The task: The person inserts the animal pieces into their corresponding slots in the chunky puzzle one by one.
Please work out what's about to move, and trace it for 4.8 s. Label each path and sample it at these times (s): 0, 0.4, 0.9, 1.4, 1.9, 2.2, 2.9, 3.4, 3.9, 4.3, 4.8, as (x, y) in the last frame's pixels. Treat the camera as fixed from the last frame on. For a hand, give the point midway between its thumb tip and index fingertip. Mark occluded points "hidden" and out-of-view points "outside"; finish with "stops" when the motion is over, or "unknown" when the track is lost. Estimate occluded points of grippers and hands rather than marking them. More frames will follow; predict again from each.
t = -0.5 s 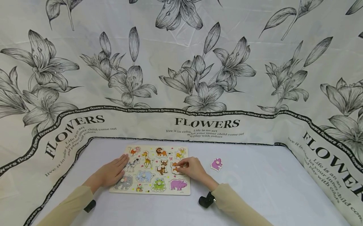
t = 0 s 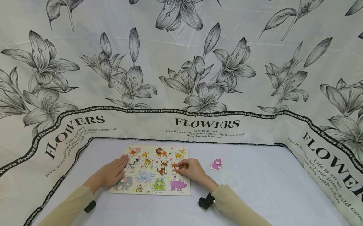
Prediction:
right hand: (182, 167) (183, 169) (186, 171) (197, 172) (214, 168) (221, 166) (222, 162) (222, 163) (222, 162) (222, 162) (219, 162)

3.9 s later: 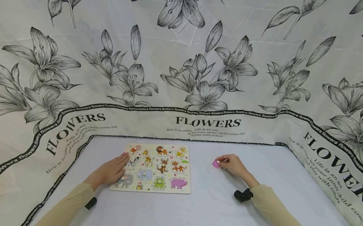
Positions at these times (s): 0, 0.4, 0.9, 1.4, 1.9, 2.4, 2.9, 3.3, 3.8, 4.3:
purple hippo puzzle piece: (217, 163) (217, 162) (213, 164) (206, 167) (197, 170) (188, 175) (181, 179) (178, 182) (177, 183) hidden
right hand: (222, 161) (223, 161) (219, 161) (213, 165) (204, 169) (195, 173) (188, 177) (184, 181) (183, 181) unknown

